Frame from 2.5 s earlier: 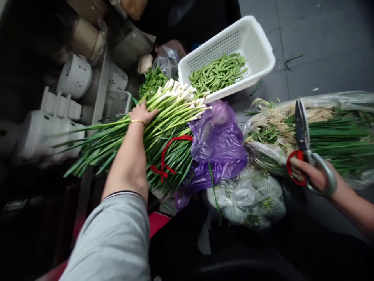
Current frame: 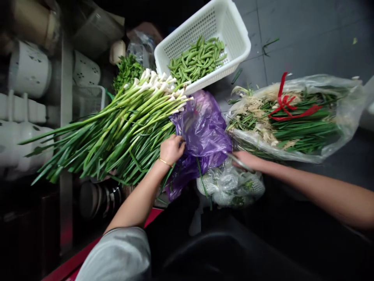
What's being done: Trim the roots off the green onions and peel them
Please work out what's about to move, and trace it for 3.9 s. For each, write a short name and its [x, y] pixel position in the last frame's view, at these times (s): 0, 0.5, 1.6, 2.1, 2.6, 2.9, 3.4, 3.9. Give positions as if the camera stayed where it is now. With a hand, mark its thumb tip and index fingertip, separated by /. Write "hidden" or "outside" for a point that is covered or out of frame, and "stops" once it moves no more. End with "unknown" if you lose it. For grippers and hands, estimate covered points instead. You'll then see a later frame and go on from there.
scissors with red and grey handles: [235, 159] [249, 123] [260, 130] [251, 129] [261, 127] [271, 129] [326, 189] hidden
purple plastic bag: [202, 137] [210, 127] [228, 133] [226, 130] [234, 128] [236, 128] [230, 135] [230, 135]
loose bunch of thick green onions: [120, 121] [120, 121] [142, 125] [141, 119] [142, 119] stops
tied bunch of thick green onions: [146, 156] [146, 156] [191, 176] [185, 172] [183, 174] [182, 175] [191, 178] [166, 185]
left hand: [185, 140]/[184, 140] [181, 134]/[177, 117] [183, 151]/[182, 132] [169, 146]/[177, 139] unknown
right hand: [230, 165]/[237, 162] [237, 132]/[243, 133] [248, 139]/[251, 137] [240, 138]/[242, 136] [249, 137]/[249, 134] [260, 140]/[262, 138] [327, 213]/[340, 212] unknown

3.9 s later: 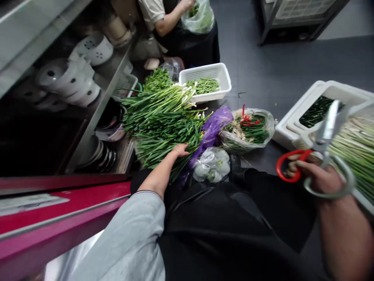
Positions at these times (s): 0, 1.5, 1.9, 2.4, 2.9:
scissors with red and grey handles: [320, 152] [225, 146] [236, 139] [233, 140] [231, 142]
tied bunch of thick green onions: [167, 148] [184, 149] stops
left hand: [188, 155]/[188, 147] [177, 129]/[180, 130] [207, 137]/[207, 134] [182, 134]/[184, 132] [182, 121]/[186, 120]
right hand: [289, 158]/[290, 158] [224, 153]/[224, 151] [234, 152]/[235, 150] [234, 150]/[233, 151] [230, 150]/[228, 150]

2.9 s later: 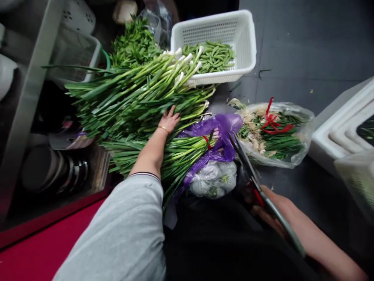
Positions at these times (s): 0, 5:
scissors with red and grey handles: [256, 185] [226, 271]
loose bunch of thick green onions: [137, 94] [153, 85]
white plastic basket for thin green onions: [359, 183] [337, 236]
left hand: [175, 119]/[181, 116] [228, 260]/[237, 257]
right hand: [255, 208]/[249, 200] [269, 227]/[270, 225]

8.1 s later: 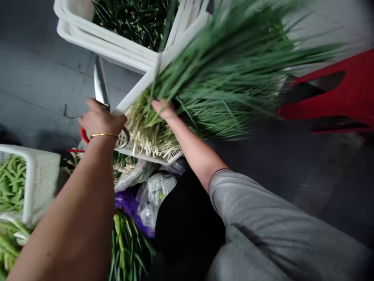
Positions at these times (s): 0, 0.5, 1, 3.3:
scissors with red and grey handles: [103, 108] [113, 115] [115, 121] [198, 158]
white plastic basket for thin green onions: [175, 101] [177, 113] [180, 119] [277, 150]
bunch of thin trimmed green onions: [207, 78] [212, 104] [215, 113] [288, 159]
left hand: [123, 117]/[99, 105] [128, 120]/[111, 113] [121, 127]/[121, 118] [207, 161]/[207, 160]
right hand: [142, 97]/[148, 104] [196, 163]/[197, 163] [197, 161]/[196, 159] [329, 126]/[343, 126]

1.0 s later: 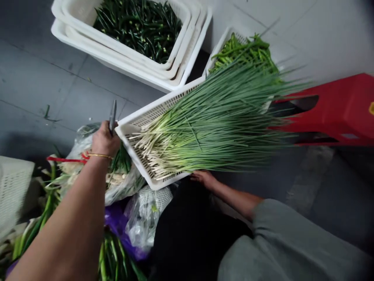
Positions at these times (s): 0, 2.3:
scissors with red and grey handles: [111, 129] [197, 169]
white plastic basket for thin green onions: [178, 129] [267, 161]
bunch of thin trimmed green onions: [213, 125] [276, 170]
left hand: [117, 135]/[117, 126] [207, 173]/[205, 171]
right hand: [194, 171]/[193, 169] [309, 141]/[319, 141]

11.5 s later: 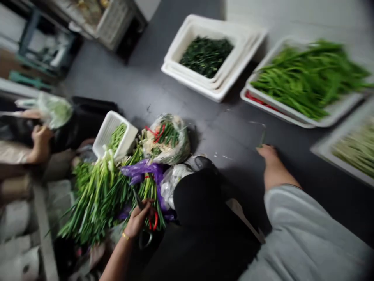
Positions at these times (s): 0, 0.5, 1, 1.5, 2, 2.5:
scissors with red and grey handles: [142, 208] [146, 187] [123, 209] [120, 222] [101, 265] [103, 226]
green onion scraps: [262, 136] [253, 143] [219, 138] [186, 133] [121, 195] hidden
left hand: [151, 204]/[154, 202] [151, 183]/[154, 185] [127, 199]/[132, 201] [121, 212]/[128, 211] [91, 259]/[103, 248] [80, 221]/[90, 223]
right hand: [256, 149]/[259, 148] [239, 146]/[245, 143] unknown

